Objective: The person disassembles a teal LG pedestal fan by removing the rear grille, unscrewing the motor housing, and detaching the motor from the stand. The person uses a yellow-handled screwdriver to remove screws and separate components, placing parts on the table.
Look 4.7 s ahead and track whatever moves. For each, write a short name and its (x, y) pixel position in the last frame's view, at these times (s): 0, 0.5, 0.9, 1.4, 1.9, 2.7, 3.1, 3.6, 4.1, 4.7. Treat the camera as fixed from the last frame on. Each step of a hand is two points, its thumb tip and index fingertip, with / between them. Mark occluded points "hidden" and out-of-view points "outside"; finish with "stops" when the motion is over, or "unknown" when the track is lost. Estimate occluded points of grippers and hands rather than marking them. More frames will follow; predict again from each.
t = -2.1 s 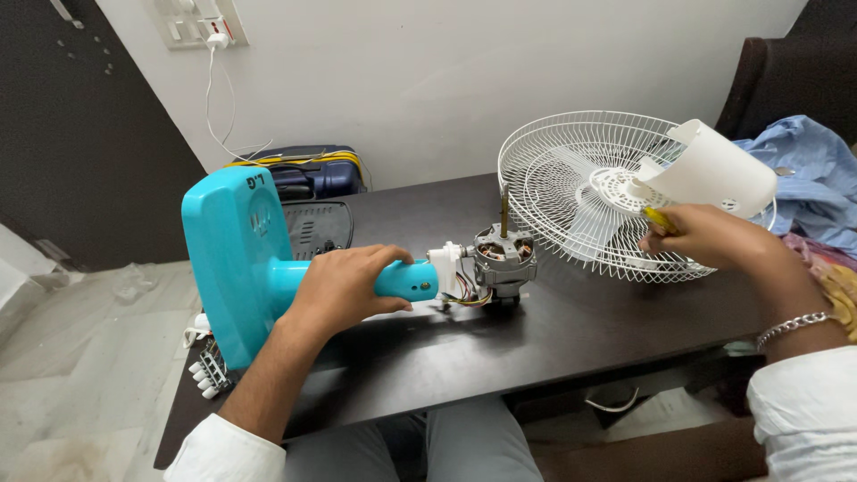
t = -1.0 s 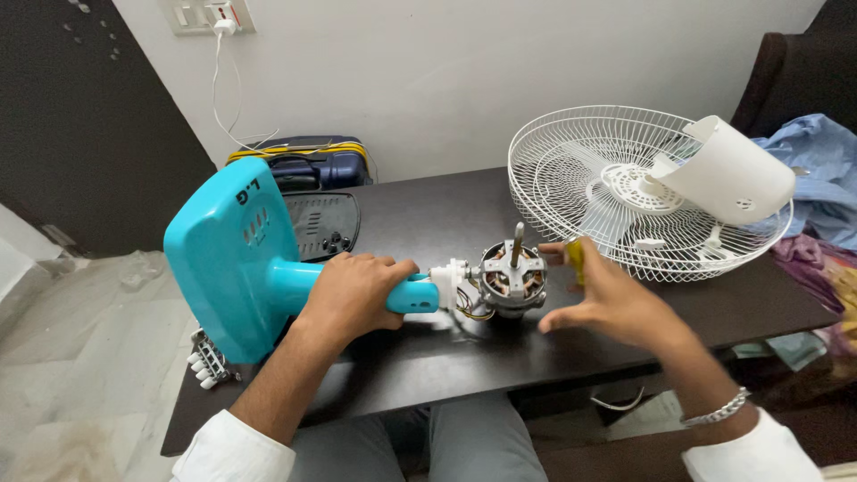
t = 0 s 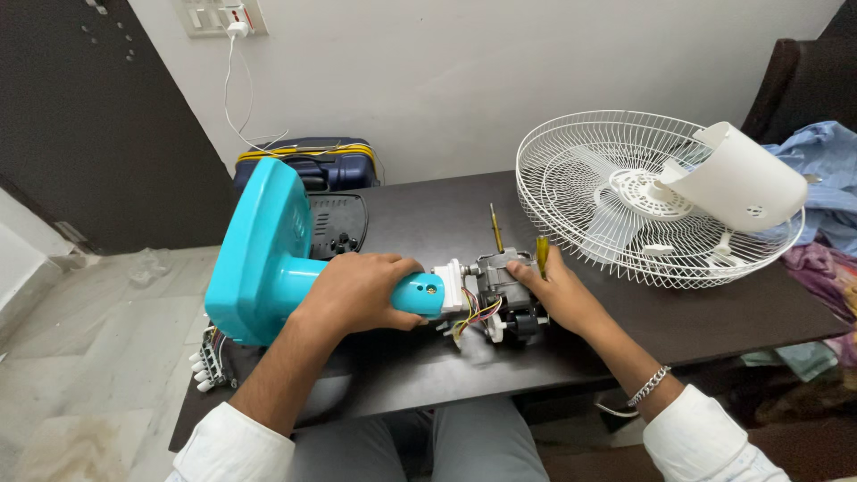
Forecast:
teal fan stand with motor: (308, 283) (310, 282) (326, 292) (325, 294) (329, 286) (319, 297) stops
yellow-handled screwdriver: (542, 256) (544, 258) (545, 257) (542, 253) (592, 239) (486, 299) (474, 295) (469, 296) (468, 295) (443, 288)
left hand: (418, 324)/(419, 274) (422, 322)/(425, 268) (433, 377)/(418, 367) (385, 289)/(414, 290) (414, 283)/(420, 282) (416, 294)/(407, 264) (419, 295)/(413, 269) (420, 296)/(417, 272) stops
right hand: (513, 263)/(534, 258) (513, 262)/(535, 273) (515, 260)/(534, 270) (515, 258)/(530, 263) (579, 235)/(561, 235) (468, 317)/(487, 292) (454, 310)/(472, 285) (448, 311)/(467, 290) (445, 315)/(463, 287) (428, 291)/(438, 275)

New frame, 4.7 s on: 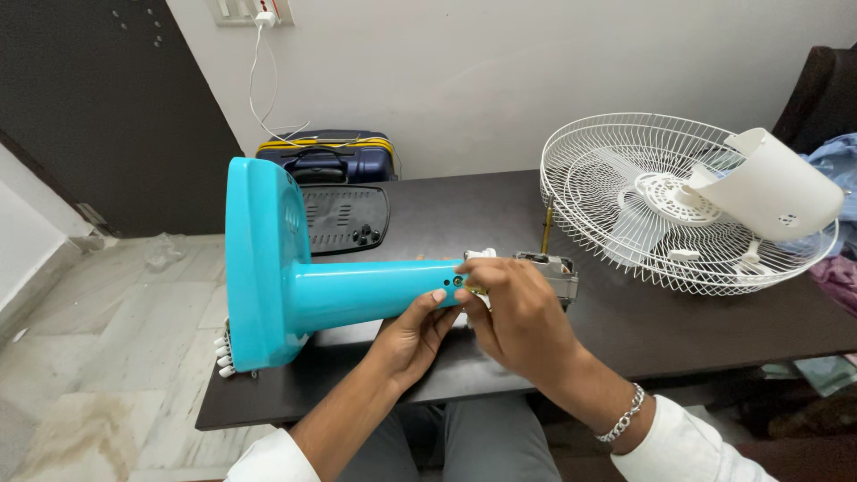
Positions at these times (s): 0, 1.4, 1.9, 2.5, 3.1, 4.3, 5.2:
yellow-handled screwdriver: (477, 289) (480, 266) (485, 272) (480, 263) (472, 260) (472, 257) (480, 270)
right hand: (461, 291)/(473, 276) (462, 277)/(468, 241) (471, 282)/(468, 241) (486, 264)/(476, 235) (468, 271)/(466, 231) (470, 267)/(461, 224) (468, 281)/(465, 241)

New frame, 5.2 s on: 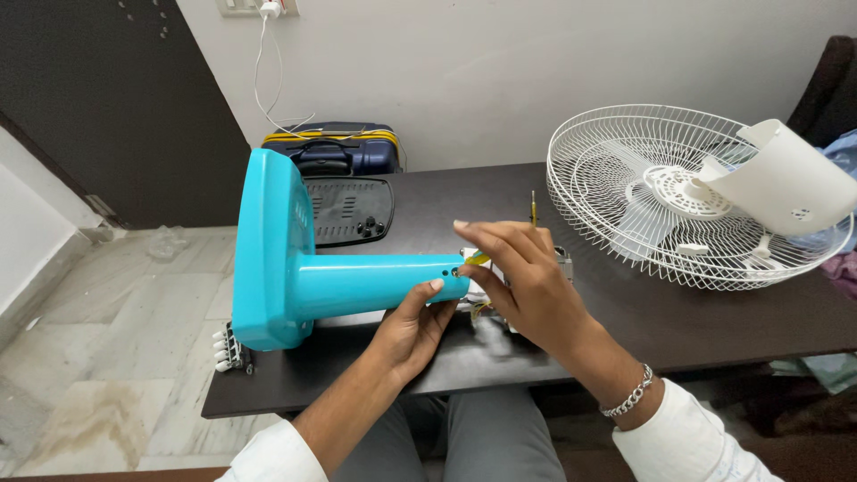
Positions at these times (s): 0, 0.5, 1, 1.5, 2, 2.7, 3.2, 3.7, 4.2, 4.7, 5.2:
yellow-handled screwdriver: (477, 260) (476, 255) (476, 249) (473, 248) (482, 240) (470, 224) (469, 221) (468, 224) (474, 224) (510, 202) (480, 251)
left hand: (438, 280)/(442, 272) (437, 280)/(440, 271) (435, 279)/(440, 272) (434, 279)/(428, 257) (439, 279)/(441, 271) (445, 294)/(450, 279) (446, 293)/(452, 282) (447, 292)/(455, 281) (449, 292)/(459, 285) (451, 298)/(461, 292) (446, 299)/(456, 294)
right hand: (465, 271)/(461, 230) (460, 263)/(462, 225) (467, 265)/(464, 223) (458, 260)/(457, 204) (469, 242)/(473, 193) (457, 228)/(465, 174) (460, 225)/(468, 173) (461, 223)/(464, 173) (468, 227)/(472, 210) (503, 194)/(488, 201) (470, 257)/(466, 244)

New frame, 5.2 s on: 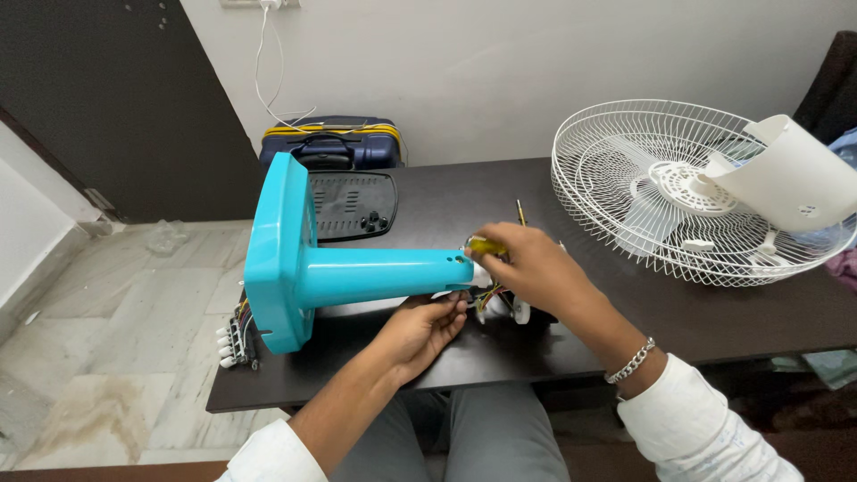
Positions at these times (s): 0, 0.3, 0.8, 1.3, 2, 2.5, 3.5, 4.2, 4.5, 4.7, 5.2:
yellow-handled screwdriver: (487, 248) (484, 249) (488, 255) (489, 262) (478, 256) (472, 249) (535, 247) (671, 303) (727, 321) (723, 323) (631, 338)
long brass bolt: (459, 258) (459, 258) (459, 258) (465, 256) hidden hidden (509, 255) (690, 292) (705, 313) (692, 318) (637, 337)
left hand: (452, 295)/(462, 291) (448, 296)/(453, 275) (450, 294)/(454, 275) (449, 291)/(459, 287) (455, 296)/(462, 288) (451, 294)/(459, 289) (496, 344)/(507, 342) (610, 357)/(618, 353) (642, 323)/(650, 306) (625, 315)/(633, 294) (577, 329)/(581, 311)
right hand: (478, 254)/(473, 240) (478, 260)/(470, 240) (494, 266)/(467, 243) (496, 270)/(467, 249) (465, 267)/(468, 247) (455, 261)/(454, 242) (520, 264)/(518, 240) (668, 311)/(668, 291) (683, 325)/(681, 313) (672, 330)/(670, 319) (600, 339)/(599, 322)

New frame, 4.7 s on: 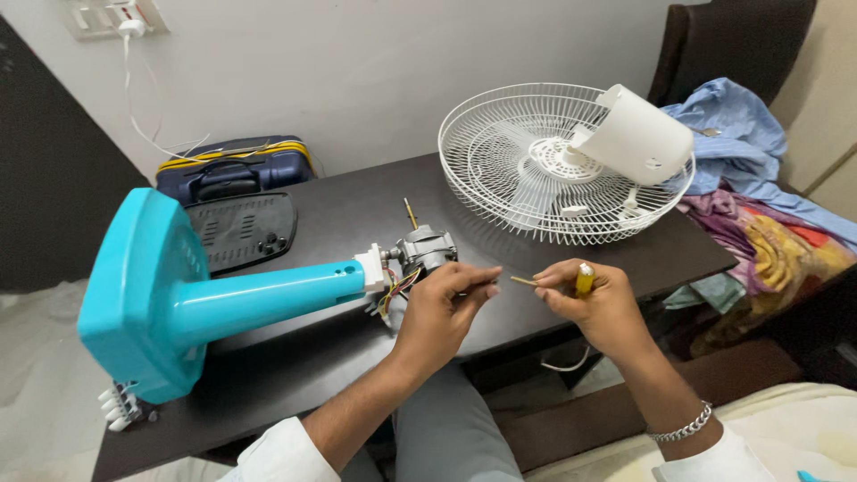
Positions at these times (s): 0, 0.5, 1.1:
yellow-handled screwdriver: (584, 280) (504, 310) (443, 325)
long brass bolt: (524, 281) (468, 304) hidden
left hand: (492, 289)/(496, 269) (452, 311)/(454, 294) (398, 326)/(401, 311)
right hand: (547, 295)/(542, 285) (479, 316)/(475, 300) (420, 331)/(415, 314)

